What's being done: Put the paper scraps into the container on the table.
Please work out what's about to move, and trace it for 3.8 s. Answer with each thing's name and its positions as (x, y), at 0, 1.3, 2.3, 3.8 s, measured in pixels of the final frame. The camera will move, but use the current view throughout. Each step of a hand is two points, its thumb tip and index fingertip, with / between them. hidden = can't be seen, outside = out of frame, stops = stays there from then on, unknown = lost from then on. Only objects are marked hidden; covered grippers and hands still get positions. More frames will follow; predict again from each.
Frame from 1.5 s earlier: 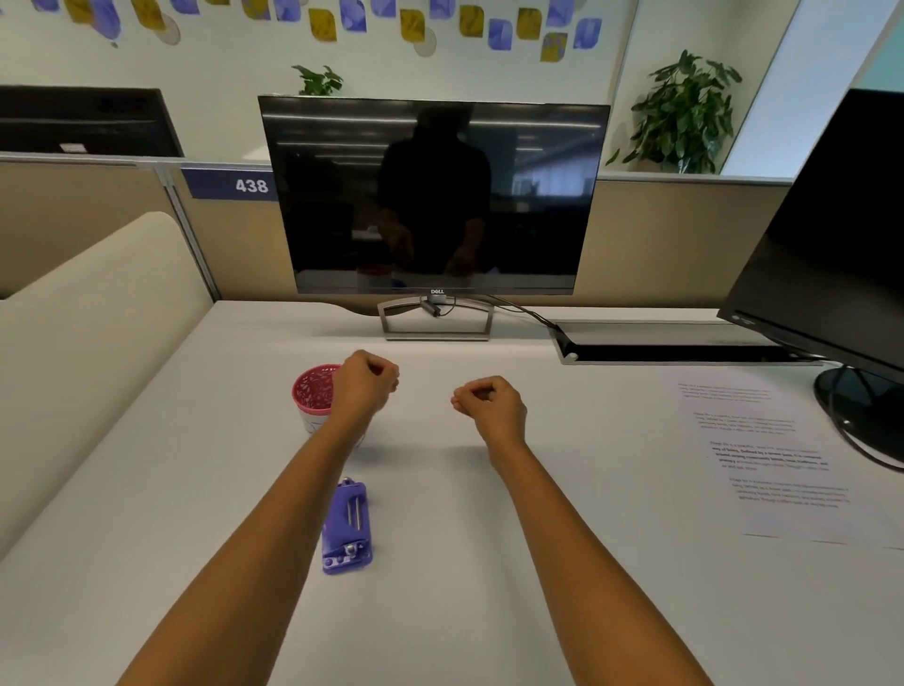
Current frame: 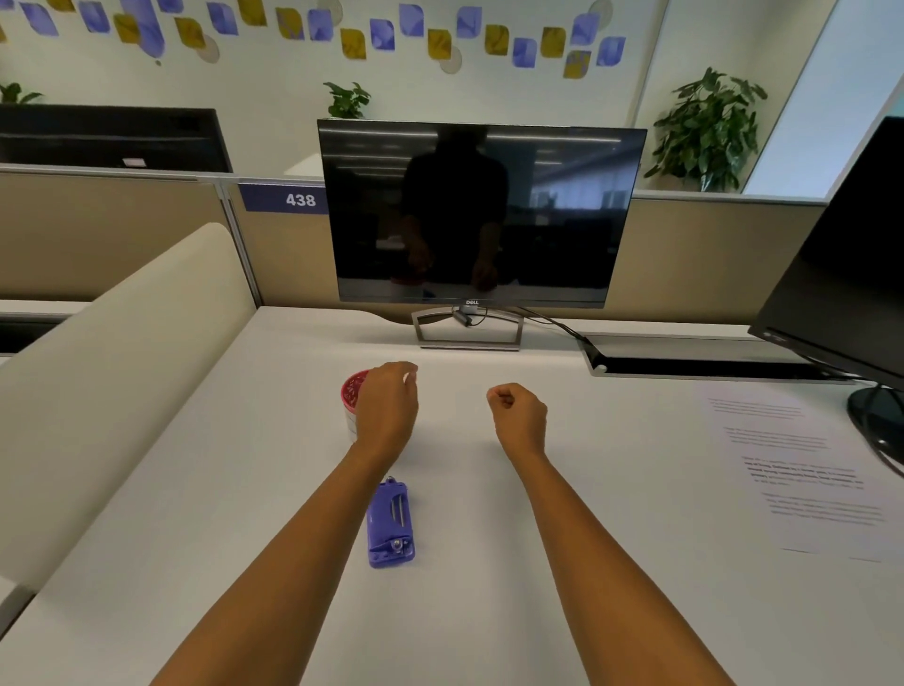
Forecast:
left hand: (409, 376)/(407, 363) (478, 448)/(460, 421) (475, 447)/(462, 423) (469, 446)/(459, 431)
right hand: (496, 395)/(493, 394) (507, 429)/(499, 426) (515, 431)/(509, 424) (511, 445)/(513, 444)

